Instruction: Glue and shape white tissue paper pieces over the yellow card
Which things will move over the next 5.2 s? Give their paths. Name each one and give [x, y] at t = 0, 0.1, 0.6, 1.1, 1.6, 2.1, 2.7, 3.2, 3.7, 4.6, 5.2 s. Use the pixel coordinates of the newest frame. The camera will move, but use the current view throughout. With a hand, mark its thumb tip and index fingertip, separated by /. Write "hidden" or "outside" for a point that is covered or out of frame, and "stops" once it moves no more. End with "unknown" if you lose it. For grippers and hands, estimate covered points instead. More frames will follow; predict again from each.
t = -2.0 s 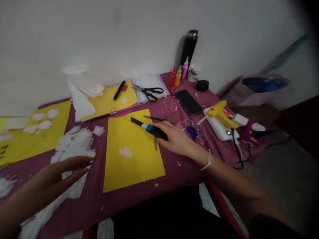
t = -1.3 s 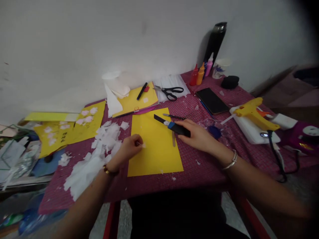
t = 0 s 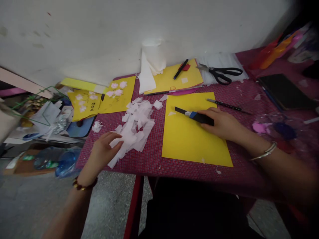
black and blue utility knife: [195, 116] [194, 115] [196, 116] [196, 116] [201, 114] [195, 117] [206, 121] [206, 121] [206, 121] [200, 120] [197, 120]
white tissue strip: hidden hidden hidden [109, 132] [181, 108] [181, 116] [192, 112] [211, 110] [193, 114] [187, 123] [182, 118]
long white tissue strip: hidden hidden hidden hidden [175, 120] [181, 124] [185, 121] [197, 135] stops
left hand: [122, 141]/[122, 138] [125, 141]/[124, 136] [117, 148]/[124, 137] [112, 130]/[110, 131] [182, 109]/[174, 103] [183, 112]/[178, 107] [186, 115]/[186, 115] [195, 127]/[194, 123] [197, 116]/[196, 121] [194, 120]/[194, 121] [186, 111]/[186, 116]
right hand: [202, 124]/[195, 112] [202, 123]/[196, 112] [203, 124]/[196, 113] [203, 123]/[197, 113] [213, 121]/[203, 110] [196, 126]/[191, 118] [199, 105]/[202, 107] [223, 91]/[226, 96] [205, 101]/[208, 104] [196, 118]/[193, 120] [199, 121]/[195, 113]

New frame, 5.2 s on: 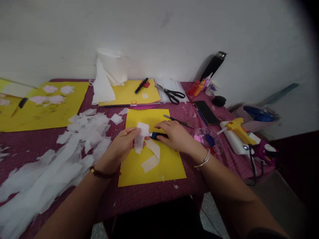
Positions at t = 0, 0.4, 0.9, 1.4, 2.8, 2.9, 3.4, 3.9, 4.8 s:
black and blue utility knife: [157, 136] [155, 131] [159, 127] [160, 127] [156, 131] stops
white tissue strip: [141, 136] [129, 128] [130, 130] hidden [153, 139] [153, 140] [157, 139] [129, 132] [134, 132]
left hand: [145, 129]/[145, 133] [128, 125]/[132, 122] [129, 122]/[132, 124] unknown
right hand: [158, 137]/[154, 129] [162, 137]/[160, 131] [168, 132]/[161, 123] [169, 132]/[162, 124] [155, 139]/[154, 139] [156, 139]/[155, 140] [157, 134]/[160, 139] [165, 135]/[160, 129] [165, 136]/[159, 128]

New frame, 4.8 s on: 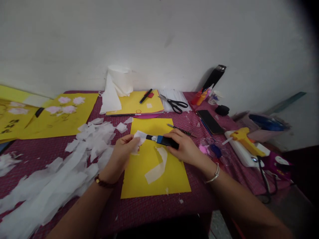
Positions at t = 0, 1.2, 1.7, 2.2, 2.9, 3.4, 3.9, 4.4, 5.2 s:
white tissue strip: [139, 141] [144, 149] [141, 148] [143, 141] [145, 153] [145, 153] [138, 140] [137, 141] [139, 145]
left hand: [142, 139]/[140, 142] [149, 145]/[149, 144] [146, 143]/[145, 147] [148, 143]/[146, 149] [148, 145]/[146, 150] [149, 143]/[147, 147] [140, 139]/[139, 134] [140, 137]/[139, 138] [145, 141]/[144, 141]
right hand: [169, 146]/[162, 137] [160, 144]/[156, 137] [142, 128]/[143, 131] [152, 132]/[149, 130] [151, 146]/[149, 148] [150, 148]/[148, 148] [172, 143]/[168, 137] [176, 143]/[170, 135] [177, 144]/[170, 136]

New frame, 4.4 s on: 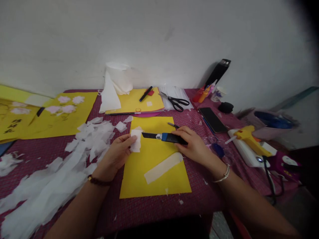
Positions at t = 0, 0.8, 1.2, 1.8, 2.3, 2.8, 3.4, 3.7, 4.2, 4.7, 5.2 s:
black and blue utility knife: [164, 137] [164, 139] [160, 141] [164, 136] [157, 142] [147, 149] [147, 149] [147, 149] [147, 149] [150, 146] [166, 138]
white tissue strip: [136, 141] [138, 145] [142, 145] [138, 146] [144, 146] [142, 147] [139, 140] [139, 143] [137, 142] [139, 140] [134, 136]
left hand: [139, 137]/[138, 137] [144, 140]/[143, 141] [146, 142]/[143, 145] [142, 144]/[140, 146] [148, 152]/[149, 145] [145, 146]/[142, 148] [141, 141]/[139, 143] [140, 141]/[139, 146] [135, 130]/[139, 142] [141, 137]/[140, 143] [137, 137]/[133, 140]
right hand: [176, 143]/[170, 134] [177, 143]/[170, 135] [172, 146]/[167, 137] [175, 142]/[170, 134] [158, 144]/[155, 135] [135, 122]/[133, 118] [141, 136]/[143, 136] [144, 143]/[142, 146] [144, 144]/[141, 145] [152, 141]/[148, 138] [174, 141]/[167, 132]

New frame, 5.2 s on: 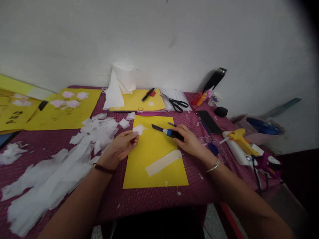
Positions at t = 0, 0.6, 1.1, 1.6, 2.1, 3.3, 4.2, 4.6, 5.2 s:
black and blue utility knife: [169, 133] [171, 137] [167, 139] stops
white tissue strip: [138, 131] [143, 136] [143, 138] [144, 140] [144, 141] [144, 136] [143, 134] stops
left hand: [141, 133]/[137, 135] [144, 136]/[143, 140] [149, 143]/[146, 146] [148, 143]/[145, 150] [149, 145]/[146, 152] [147, 140]/[142, 143] [147, 135]/[142, 135] [146, 133]/[146, 139] [149, 135]/[147, 142]
right hand: [174, 138]/[168, 130] [174, 142]/[166, 135] [170, 145]/[163, 137] [170, 146]/[163, 138] [169, 146]/[162, 139] stops

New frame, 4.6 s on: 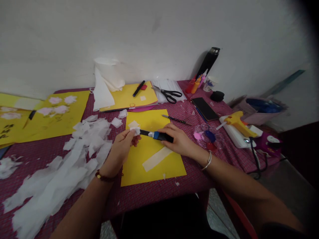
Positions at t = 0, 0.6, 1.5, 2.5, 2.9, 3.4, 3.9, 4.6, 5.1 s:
black and blue utility knife: [157, 135] [156, 136] [155, 140] [165, 128] [169, 128] [173, 128] stops
white tissue strip: [136, 131] [135, 131] [142, 140] hidden hidden hidden hidden hidden hidden
long white tissue strip: [158, 158] [158, 158] [158, 158] [158, 158] [158, 158] [163, 151] [156, 145] [159, 137] [155, 138]
left hand: [138, 130]/[139, 136] [141, 132]/[141, 139] [146, 144]/[143, 150] unknown
right hand: [163, 141]/[156, 132] [163, 141]/[156, 133] [161, 145]/[154, 137] [169, 131]/[164, 125] [170, 129]/[166, 124] [172, 144]/[172, 145] [153, 137]/[155, 135] [156, 130]/[159, 131] [155, 134]/[157, 137]

